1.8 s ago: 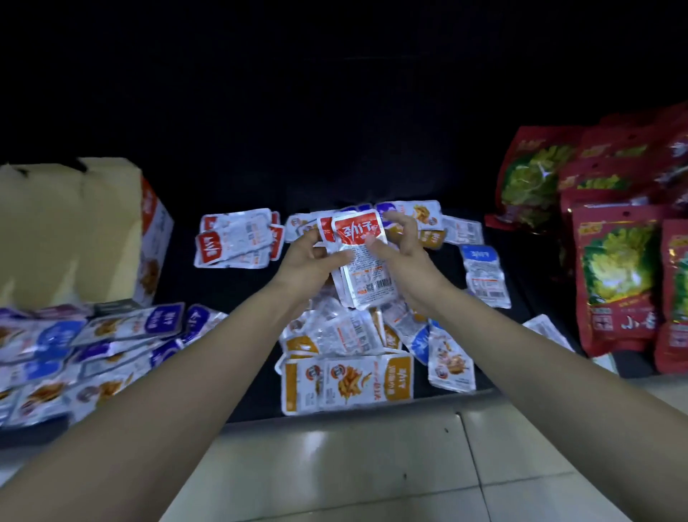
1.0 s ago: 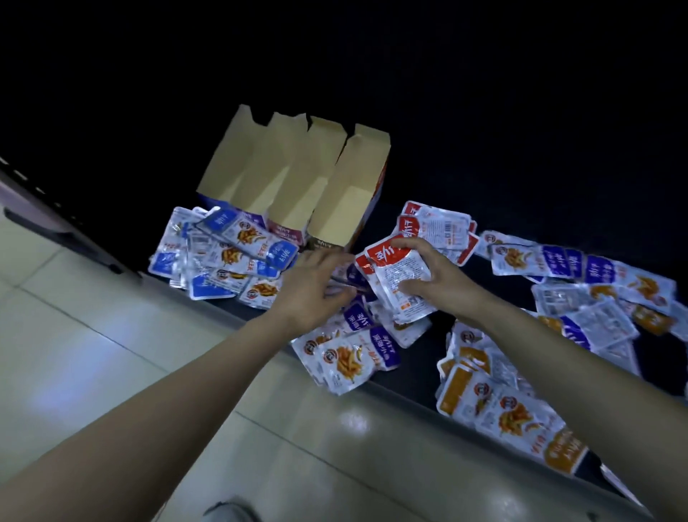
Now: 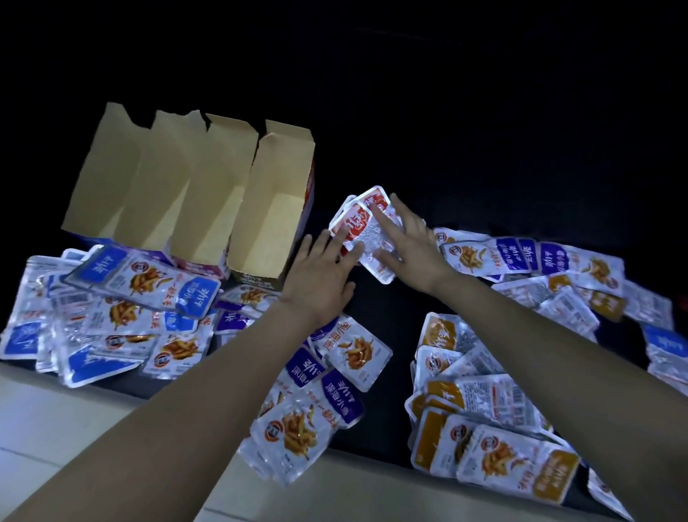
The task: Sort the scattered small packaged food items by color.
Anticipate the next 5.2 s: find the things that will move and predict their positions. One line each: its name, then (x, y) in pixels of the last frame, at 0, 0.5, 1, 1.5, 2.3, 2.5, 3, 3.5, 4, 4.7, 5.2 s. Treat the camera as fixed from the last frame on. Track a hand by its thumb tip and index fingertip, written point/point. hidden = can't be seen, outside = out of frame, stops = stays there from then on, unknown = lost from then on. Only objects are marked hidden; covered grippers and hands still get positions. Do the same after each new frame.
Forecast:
bunch of red snack packets: (365, 231) (368, 254) stops
bunch of purple snack packets: (489, 256) (489, 256) (489, 256) (507, 257) (510, 250) (493, 236) (497, 260) (365, 311) (240, 299) (234, 311) (292, 327)
purple snack packet: (566, 312) (566, 312) (566, 312) (555, 333) (589, 320) (606, 297) (499, 263) (362, 311) (236, 297) (229, 310) (291, 329)
left hand: (355, 277)/(361, 233) (353, 283)/(353, 240) (407, 293)/(407, 269) (484, 275)/(482, 238) (506, 266)/(476, 242) (499, 239)/(474, 228) (489, 241)/(489, 249) (347, 250)/(329, 228) (216, 293)/(175, 271) (197, 314)/(171, 283) (235, 339)/(231, 298)
right hand: (376, 249)/(374, 204) (402, 264)/(400, 224) (545, 294)/(547, 257) (540, 335)/(573, 298) (596, 313)/(611, 314) (621, 293)/(627, 299) (517, 258)/(539, 242) (375, 335)/(357, 263) (272, 314)/(284, 263) (227, 337)/(221, 291) (292, 344)/(288, 299)

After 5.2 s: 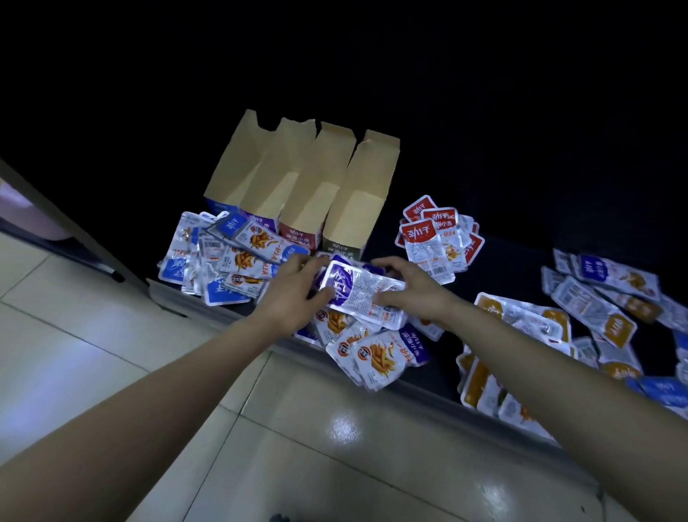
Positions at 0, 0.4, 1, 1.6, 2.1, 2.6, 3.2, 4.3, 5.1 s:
bunch of purple snack packets: (362, 294) (353, 294) (323, 292) stops
purple snack packet: (362, 294) (353, 294) (322, 294) stops
bunch of orange snack packets: (593, 310) (593, 310) (593, 310) (593, 310) (593, 310) (602, 319) (652, 318) (657, 312) (514, 287)
orange snack packet: hidden hidden hidden (570, 285) (570, 285) (575, 292) (581, 300) (581, 306) (542, 309)
left hand: (332, 284)/(329, 256) (330, 287)/(322, 249) (429, 261)/(434, 251) (544, 328)/(513, 298) (572, 293)/(565, 272) (578, 306)/(561, 280) (564, 307)/(558, 271) (587, 300)/(579, 288) (486, 267)/(487, 260)
right hand: (372, 297)/(369, 265) (363, 300)/(361, 265) (479, 281)/(472, 265) (544, 406)/(562, 329) (595, 317)/(609, 284) (605, 338)/(619, 312) (673, 324)/(682, 317) (665, 309)/(659, 303) (536, 285)/(531, 263)

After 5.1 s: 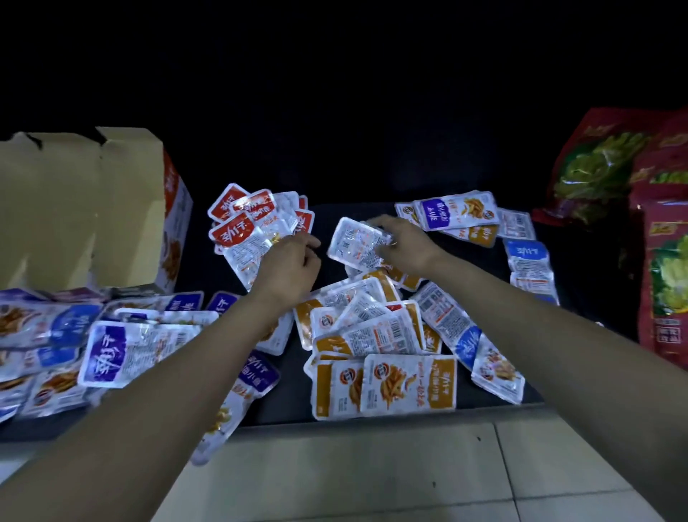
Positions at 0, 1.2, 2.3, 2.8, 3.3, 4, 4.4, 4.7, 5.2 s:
bunch of orange snack packets: (365, 250) (355, 268) stops
bunch of blue snack packets: (449, 323) (523, 262) (531, 323) (498, 314) (535, 306) (493, 291) (487, 258) (342, 257) outside
blue snack packet with barcode: (531, 270) (531, 270) (531, 270) (531, 270) (531, 270) (538, 259) (483, 256) (343, 248) outside
left hand: (312, 249)/(317, 238) (447, 270)/(450, 263) (506, 300)/(510, 284) (499, 321)/(491, 269) (511, 294)/(497, 276) (476, 287)/(463, 239) (467, 237)/(427, 218) (361, 215)/(325, 218) outside
right hand: (375, 245)/(365, 223) (517, 257)/(520, 245) (525, 337)/(544, 290) (522, 360)/(551, 309) (529, 313)/(518, 299) (548, 270)/(532, 266) (469, 277)/(482, 224) (354, 272)/(338, 211) (52, 314)/(65, 309)

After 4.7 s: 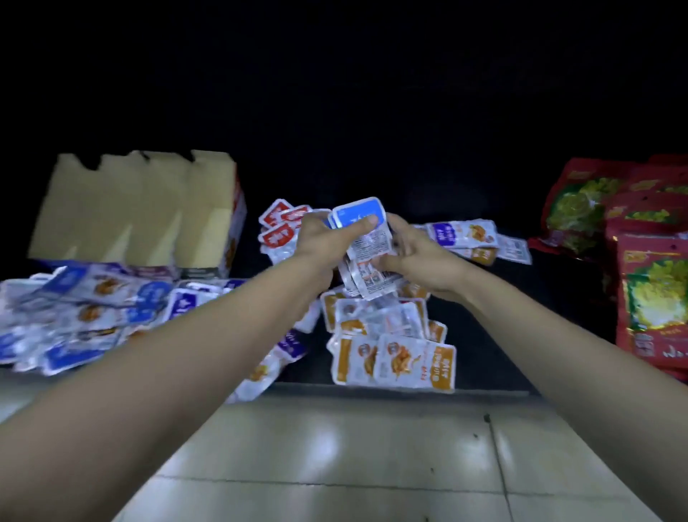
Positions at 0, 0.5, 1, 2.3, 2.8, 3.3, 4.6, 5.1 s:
bunch of blue snack packets: (365, 245) (151, 269) (45, 283) (67, 282) stops
purple snack packet with food picture: (462, 234) (462, 234) (462, 234) (462, 234) (462, 234) (458, 272) (521, 268) (487, 300)
small bunch of orange snack packets: (479, 255) (479, 255) (479, 255) (479, 255) (479, 255) (479, 255) (483, 295) (520, 296)
blue snack packet with barcode: (365, 243) (124, 271) (21, 283) (67, 282) stops
left hand: (380, 220)/(353, 224) (116, 247)/(108, 265) (17, 300)/outside (339, 238)/(340, 240) (432, 257)/(430, 232) (458, 265)/(447, 228) (482, 290)/(458, 256) (492, 289)/(484, 286)
right hand: (372, 264)/(363, 218) (155, 273)/(161, 273) (61, 289)/(65, 269) (376, 251)/(366, 252) (460, 286)/(467, 251) (490, 269)/(489, 256) (539, 274)/(540, 278) (546, 315)/(535, 293)

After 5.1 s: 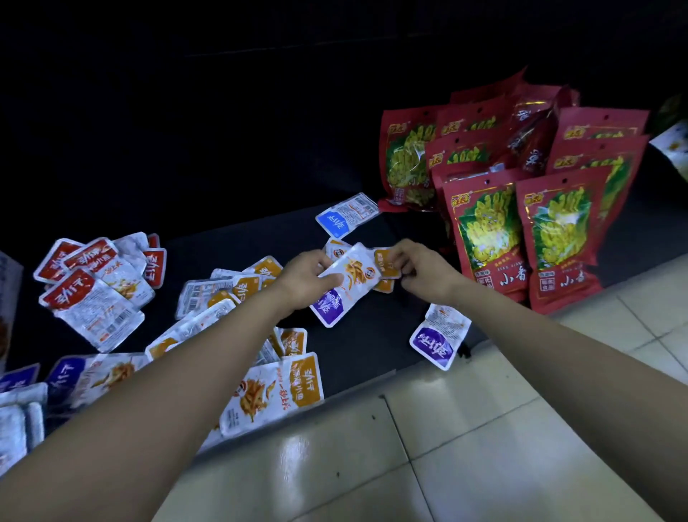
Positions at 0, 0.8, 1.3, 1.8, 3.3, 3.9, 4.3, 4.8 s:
purple snack packet with food picture: (345, 285) (315, 281) (196, 306) outside outside stops
purple snack packet: (441, 335) (355, 272) (203, 284) outside outside stops
small bunch of orange snack packets: (384, 265) (380, 259) (379, 255) (379, 255) (379, 255) (331, 277) (324, 275) (318, 273)
left hand: (344, 274)/(336, 274) (303, 271)/(309, 274) (177, 277)/(166, 284) outside (199, 298)/(204, 278) (257, 294)/(258, 276) (246, 298)/(250, 278) (268, 285)/(274, 266)
right hand: (403, 281)/(388, 263) (345, 268)/(351, 253) (216, 299)/(214, 235) (7, 366)/outside (290, 277)/(284, 261) (321, 292)/(346, 254) (312, 299)/(332, 265) (309, 283)/(319, 259)

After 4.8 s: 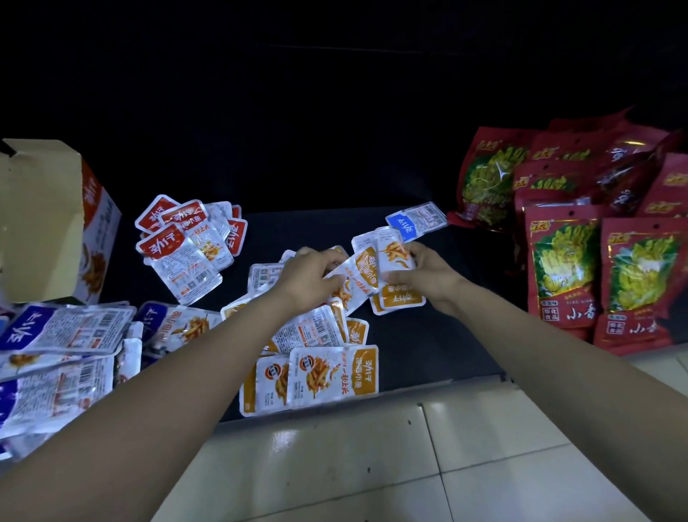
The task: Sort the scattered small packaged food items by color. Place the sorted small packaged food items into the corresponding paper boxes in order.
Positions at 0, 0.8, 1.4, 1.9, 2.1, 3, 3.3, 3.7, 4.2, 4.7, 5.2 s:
small bunch of orange snack packets: (382, 271) (311, 271) (327, 271) stops
blue snack packet: (416, 222) (416, 222) (387, 243) (384, 260) (356, 240) (53, 339) (44, 343) outside outside outside outside
left hand: (342, 272)/(348, 256) (282, 265)/(274, 237) (310, 263)/(323, 256) (303, 268)/(312, 255) (292, 254)/(297, 242) outside outside outside outside outside outside
right hand: (379, 279)/(389, 257) (312, 262)/(321, 234) (368, 253)/(367, 230) (365, 272)/(388, 237) (335, 257)/(358, 216) (62, 331)/(45, 301) (59, 340)/(46, 301) outside outside outside outside

